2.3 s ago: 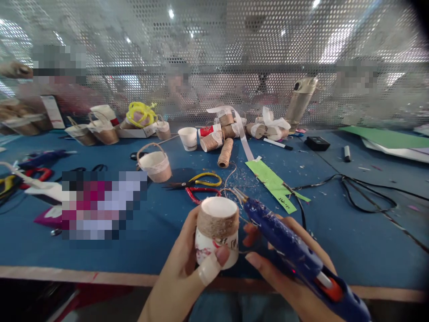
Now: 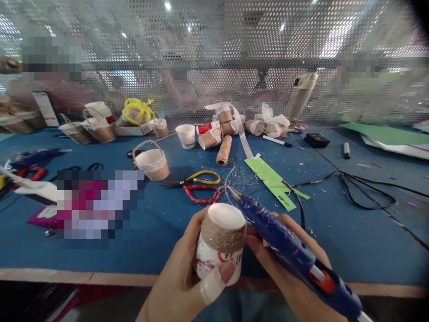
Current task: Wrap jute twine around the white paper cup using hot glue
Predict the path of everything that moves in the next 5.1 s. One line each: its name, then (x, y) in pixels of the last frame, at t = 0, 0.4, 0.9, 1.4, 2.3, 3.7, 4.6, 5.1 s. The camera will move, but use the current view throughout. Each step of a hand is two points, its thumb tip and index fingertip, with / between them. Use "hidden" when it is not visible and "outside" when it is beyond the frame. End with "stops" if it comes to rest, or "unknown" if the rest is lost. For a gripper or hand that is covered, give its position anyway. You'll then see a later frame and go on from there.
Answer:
white paper cup partly wrapped in jute twine: (221, 243) (221, 243) (221, 245) (222, 245) (231, 251) (216, 237) (208, 232) (208, 230)
blue hot glue gun: (295, 254) (296, 254) (295, 256) (295, 261) hidden (288, 254) (296, 278) (294, 283)
strand of jute twine: (249, 229) (249, 229) (248, 234) (249, 236) hidden (244, 237) (251, 228) (252, 233)
left hand: (231, 255)/(221, 210) (231, 255)/(222, 210) (232, 261)/(222, 212) (233, 258)/(224, 212) (247, 275)/(236, 221) (237, 255)/(216, 202) (212, 229)/(208, 203) (215, 228)/(207, 202)

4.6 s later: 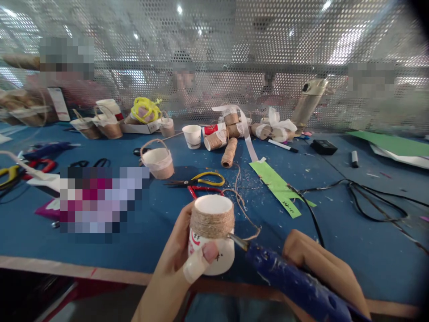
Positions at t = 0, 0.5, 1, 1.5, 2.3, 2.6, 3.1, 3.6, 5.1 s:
white paper cup partly wrapped in jute twine: (212, 234) (212, 232) (212, 232) (210, 234) (209, 240) (208, 243) (215, 243) (217, 245) (222, 250)
blue hot glue gun: (302, 288) (298, 294) (299, 292) (299, 289) (301, 287) (305, 280) (321, 267) (300, 270) (294, 276)
strand of jute twine: (256, 233) (257, 238) (258, 237) (253, 233) (246, 233) (244, 233) (252, 238) (248, 254) (248, 260)
left hand: (218, 232)/(213, 205) (221, 231)/(211, 203) (217, 233)/(212, 201) (215, 240)/(214, 203) unknown
right hand: (279, 263)/(305, 292) (279, 261)/(307, 290) (279, 259)/(307, 287) (282, 256)/(310, 288) (278, 257)/(305, 285) (282, 263)/(307, 287) (273, 248)/(287, 263) (256, 257)/(258, 246) (256, 253)/(264, 265)

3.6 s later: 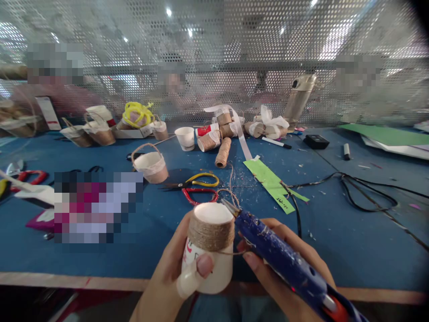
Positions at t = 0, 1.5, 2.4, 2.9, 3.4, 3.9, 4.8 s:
blue hot glue gun: (292, 266) (286, 272) (285, 272) (286, 273) (288, 275) stops
left hand: (210, 243)/(213, 211) (227, 263)/(223, 215) (227, 262)/(223, 214) (224, 267)/(223, 217) (224, 270)/(223, 215) (224, 273)/(220, 214) (227, 275)/(222, 214)
right hand: (250, 256)/(250, 245) (250, 252)/(257, 263) (247, 253)/(249, 255) (249, 254)/(249, 257) (250, 259)/(245, 257) (247, 263)/(247, 262) (248, 261)/(250, 264)

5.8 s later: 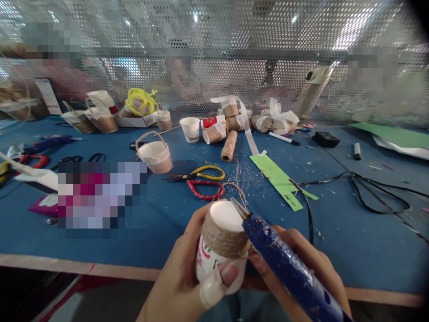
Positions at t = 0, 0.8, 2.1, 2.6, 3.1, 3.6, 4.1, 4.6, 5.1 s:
blue hot glue gun: (296, 275) (296, 275) (294, 278) (294, 279) (293, 279) (292, 280) stops
left hand: (236, 267)/(233, 210) (235, 263)/(229, 209) (239, 273)/(233, 213) (238, 276)/(232, 214) (239, 275)/(232, 213) stops
right hand: (256, 258)/(258, 265) (260, 254)/(256, 257) (257, 256)/(258, 256) (260, 257)/(258, 256) (258, 256)/(258, 255) (256, 259)/(260, 256) (259, 261)/(260, 258) (262, 265)/(261, 263) (264, 269)/(262, 267)

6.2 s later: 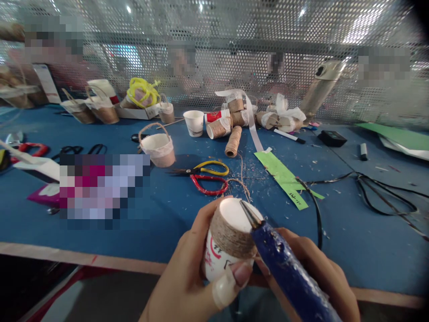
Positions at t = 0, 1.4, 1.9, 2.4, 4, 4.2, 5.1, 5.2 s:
strand of jute twine: (256, 256) (246, 192) stops
right hand: (268, 260)/(264, 260) (261, 263)/(269, 277) (267, 269)/(269, 275) (267, 270)/(261, 256) (267, 267)/(260, 254) unknown

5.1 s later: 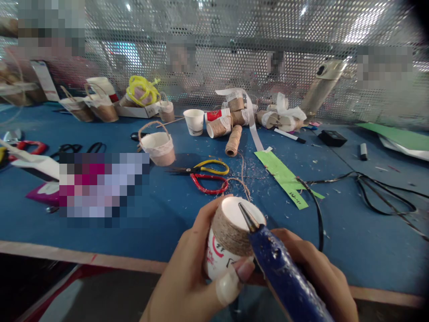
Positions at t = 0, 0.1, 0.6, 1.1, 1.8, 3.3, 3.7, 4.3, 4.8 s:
white paper cup partly wrapped in jute twine: (234, 242) (234, 242) (234, 242) (233, 242) (225, 231) (216, 225) (214, 226) (217, 226) (215, 230)
blue hot glue gun: (290, 283) (290, 283) (290, 282) (288, 282) (325, 268) (316, 284) (317, 283) (317, 291) (317, 288)
strand of jute twine: (247, 191) (247, 191) (247, 191) (247, 190) (260, 245) (261, 225) (261, 225) (264, 230) (260, 228)
left hand: (249, 265)/(240, 207) (249, 265)/(239, 207) (251, 266)/(243, 207) (252, 259)/(240, 207) (243, 236)/(224, 201) (226, 227)/(211, 195) (222, 230)/(211, 195) (223, 232)/(212, 195) (214, 238)/(211, 201)
right hand: (266, 266)/(264, 263) (265, 270)/(269, 276) (267, 270)/(261, 254) (267, 263)/(263, 263) (272, 242)/(284, 255) (288, 255)/(316, 288) stops

